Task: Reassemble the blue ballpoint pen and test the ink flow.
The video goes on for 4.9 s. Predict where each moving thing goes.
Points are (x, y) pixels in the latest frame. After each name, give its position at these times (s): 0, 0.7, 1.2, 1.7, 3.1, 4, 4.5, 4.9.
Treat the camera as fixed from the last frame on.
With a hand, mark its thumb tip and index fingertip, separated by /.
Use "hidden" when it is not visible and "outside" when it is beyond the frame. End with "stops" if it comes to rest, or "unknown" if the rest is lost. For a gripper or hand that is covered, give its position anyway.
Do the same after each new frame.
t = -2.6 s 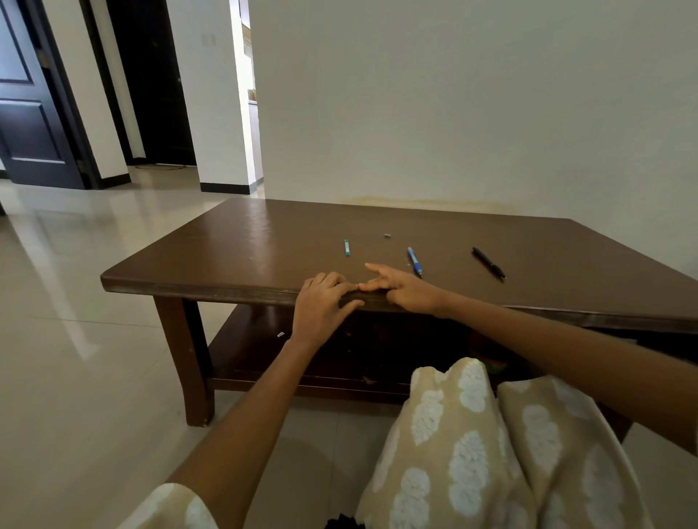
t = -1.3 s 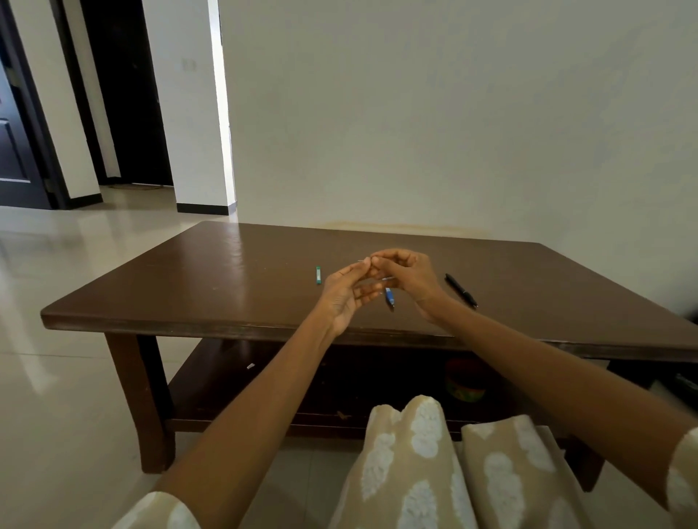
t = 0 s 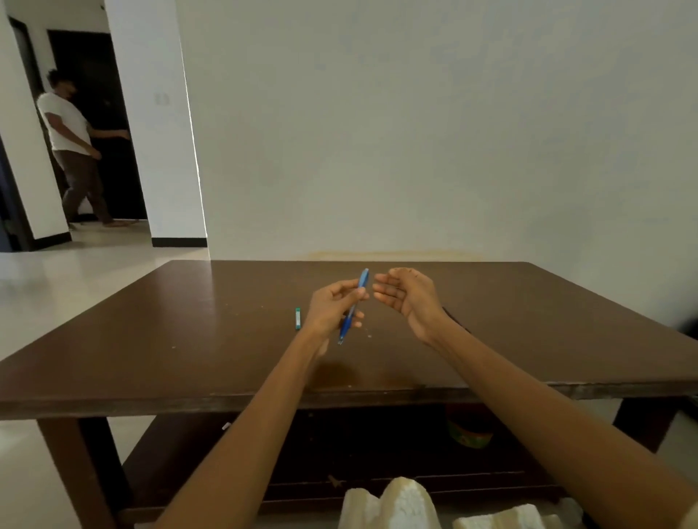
blue pen: (353, 305) (346, 282) (349, 285) (349, 285) (312, 279) (320, 280) (338, 268) (339, 269)
left hand: (365, 291)/(364, 283) (347, 289)/(344, 275) (351, 291)/(349, 277) (350, 292)/(348, 279) (310, 263)/(310, 258) (321, 264)/(321, 258) (340, 271)/(340, 260) (343, 273)/(341, 261)
right hand: (390, 273)/(386, 273) (359, 265)/(354, 265) (364, 266)/(360, 267) (359, 271)/(356, 270) (356, 290)/(345, 289) (362, 284)/(365, 279) (350, 250)/(345, 244) (350, 256)/(343, 251)

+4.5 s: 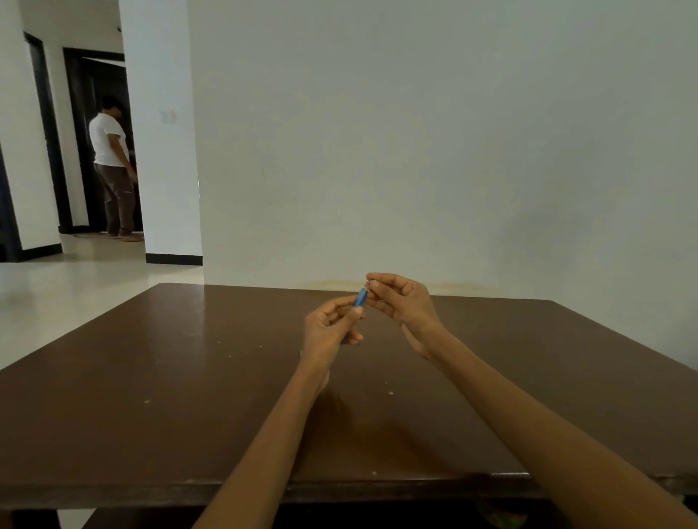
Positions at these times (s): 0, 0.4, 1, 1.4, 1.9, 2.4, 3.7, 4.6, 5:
blue pen: (357, 307) (357, 308) (354, 309) (339, 304) (333, 323) (342, 325) (355, 313) (385, 306) (382, 308)
small grey-blue pen end cap: (356, 339) (356, 339) (356, 339) (356, 339) (357, 312) (353, 281) hidden hidden hidden
left hand: (359, 310)/(359, 298) (363, 314)/(361, 299) (358, 313)/(356, 298) (344, 306)/(340, 295) (340, 303)/(340, 297) (351, 305)/(351, 300) (344, 302)/(356, 303) (302, 329)/(347, 313) (302, 330)/(346, 316)
right hand: (372, 286)/(366, 278) (371, 294)/(364, 287) (364, 300)/(362, 285) (362, 325)/(360, 317) (358, 310)/(357, 308) (359, 277)/(351, 273) (368, 276)/(362, 272) (409, 271)/(404, 289) (400, 269)/(400, 287)

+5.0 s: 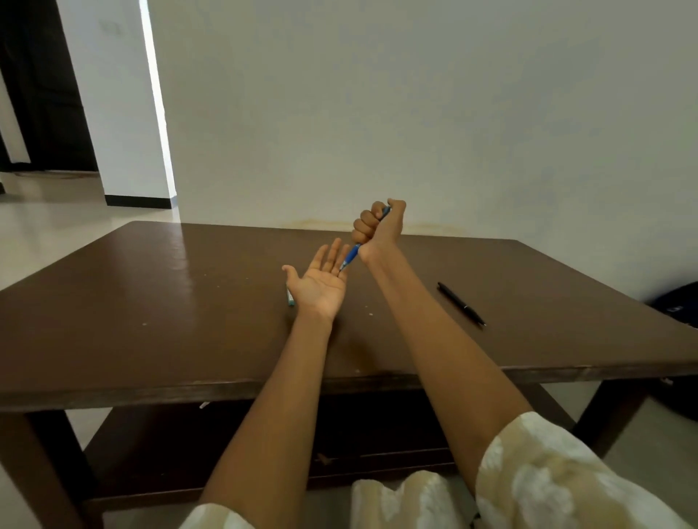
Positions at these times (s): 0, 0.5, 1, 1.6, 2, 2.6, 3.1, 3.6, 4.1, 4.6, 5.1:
blue pen: (364, 240) (357, 229) (358, 230) (355, 230) (344, 221) (354, 225) (352, 222) (353, 223) (354, 224) (342, 213) (340, 218)
left hand: (288, 262)/(329, 249) (287, 258)/(335, 241) (285, 254)/(335, 236) (283, 251)/(335, 236) (283, 252)/(333, 235) (282, 253)/(334, 237) (283, 253)/(335, 237) (284, 250)/(336, 237) (284, 251)/(335, 238) (285, 256)/(331, 252) (285, 253)/(331, 247)
right hand: (382, 203)/(382, 219) (374, 190)/(371, 209) (377, 193)/(374, 211) (373, 194)/(370, 211) (362, 183)/(349, 190) (370, 181)/(366, 211) (369, 178)/(364, 210) (371, 178)/(364, 210) (372, 179)/(363, 211) (352, 159)/(353, 197) (353, 161)/(349, 203)

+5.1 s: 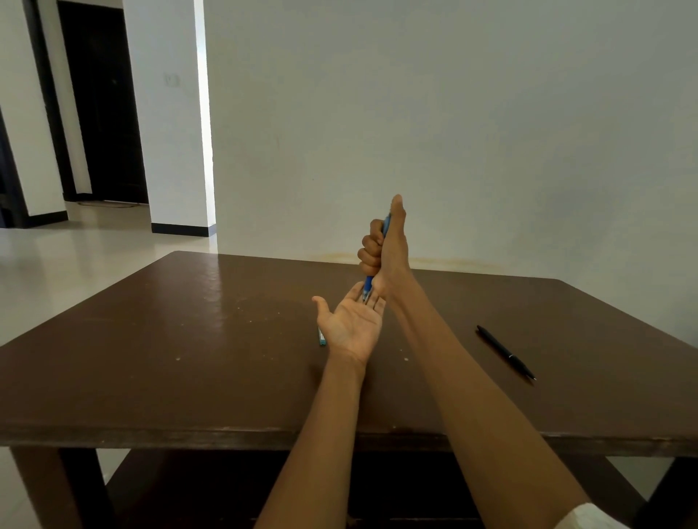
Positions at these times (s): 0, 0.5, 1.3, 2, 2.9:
blue pen: (377, 257) (378, 258) (382, 265) (394, 256) (426, 350)
left hand: (319, 290)/(365, 284) (320, 290)/(367, 284) (319, 290)/(368, 283) (326, 285)/(368, 279) (424, 294)/(417, 312)
right hand: (392, 201)/(388, 243) (392, 205)/(390, 244) (397, 211)/(391, 251) (394, 234)/(381, 232) (422, 329)/(424, 334)

